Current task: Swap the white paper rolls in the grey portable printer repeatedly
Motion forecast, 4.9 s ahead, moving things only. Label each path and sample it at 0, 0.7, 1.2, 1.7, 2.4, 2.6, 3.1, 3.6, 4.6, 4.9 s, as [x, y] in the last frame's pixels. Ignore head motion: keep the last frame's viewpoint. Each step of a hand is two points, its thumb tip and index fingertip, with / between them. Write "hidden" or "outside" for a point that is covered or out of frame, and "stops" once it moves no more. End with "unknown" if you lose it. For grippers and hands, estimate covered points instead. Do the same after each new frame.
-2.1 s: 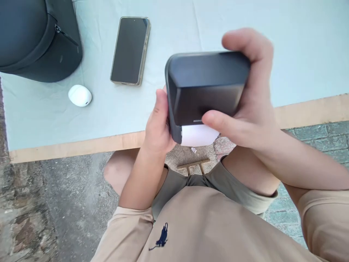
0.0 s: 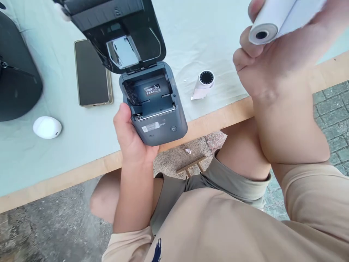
grey portable printer: [151, 98] [154, 96] [155, 96] [159, 104] [162, 96] [153, 94] [158, 99] [158, 110] [163, 111] [165, 98]
white paper roll with narrow core: [275, 16] [226, 49] [226, 49] [226, 49] [226, 49] [226, 49] [226, 49] [226, 49] [226, 49] hidden
white paper roll with wide black core: [203, 84] [203, 84] [206, 75] [189, 85] [163, 101] [153, 107] [162, 107] [166, 137] [168, 138] [169, 109]
left hand: [125, 96]/[150, 92] [117, 95]/[146, 94] [119, 94]/[149, 88] [131, 99]/[151, 95] [134, 102]/[151, 97] [140, 107]/[148, 97] [163, 121]/[149, 98] [149, 114]/[151, 98] [133, 104]/[151, 102] [146, 109]/[155, 98]
right hand: outside [227, 58]/[228, 14] [197, 87]/[206, 26] unknown

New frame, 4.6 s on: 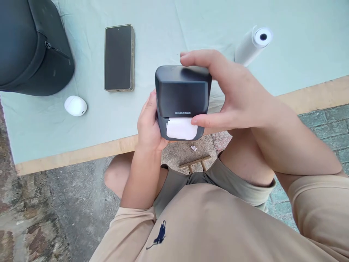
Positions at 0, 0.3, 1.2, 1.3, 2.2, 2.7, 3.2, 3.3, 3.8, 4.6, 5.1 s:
grey portable printer: [183, 100] [189, 88] [174, 90] [172, 88] [175, 87] [175, 87] [180, 95] [179, 96] [171, 88] [181, 91] [180, 99]
white paper roll with narrow core: [252, 46] hidden hidden hidden [246, 51] [259, 38] [189, 72] [186, 76] [171, 100] [187, 108] [183, 129]
white paper roll with wide black core: [182, 128] [188, 99] [257, 39] [245, 34] [212, 76] stops
left hand: [154, 91]/[171, 91] [168, 96]/[177, 87] [153, 91]/[170, 89] [149, 90]/[169, 87] [150, 89]/[172, 82] [152, 88]/[172, 82] [170, 94]/[170, 81] [175, 99]/[170, 81] [166, 97]/[167, 84] [187, 120]/[171, 81] [169, 102]/[173, 90]
right hand: [192, 123]/[178, 66] [233, 24]/[237, 21] outside/[209, 23] [224, 48]/[228, 35] [231, 66]/[239, 34] [261, 33]/[253, 18] [195, 90]/[182, 67] [197, 87]/[182, 70] [180, 119]/[183, 115] [199, 92]/[193, 81] [192, 115]/[176, 81]

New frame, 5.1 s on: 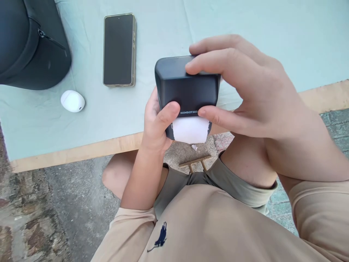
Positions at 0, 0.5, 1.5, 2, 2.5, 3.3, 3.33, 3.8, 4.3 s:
grey portable printer: [187, 95] [188, 93] [191, 87] [194, 87] [185, 83] [186, 85] [186, 85] [179, 86] [183, 87]
white paper roll with narrow core: [190, 129] [191, 122] [193, 90] [196, 94] [319, 23] [255, 60] stops
white paper roll with wide black core: [222, 71] [222, 71] [222, 71] [222, 71] [222, 71] [222, 71] [222, 71] [237, 52] [199, 68]
left hand: [175, 98]/[179, 85] [161, 79]/[185, 79] [164, 82]/[186, 78] [180, 89]/[188, 80] [152, 80]/[184, 79] [151, 74]/[188, 76] [152, 74]/[187, 76] [146, 73]/[182, 76] [169, 82]/[178, 76]
right hand: [201, 114]/[184, 74] [205, 104]/[188, 72] unknown

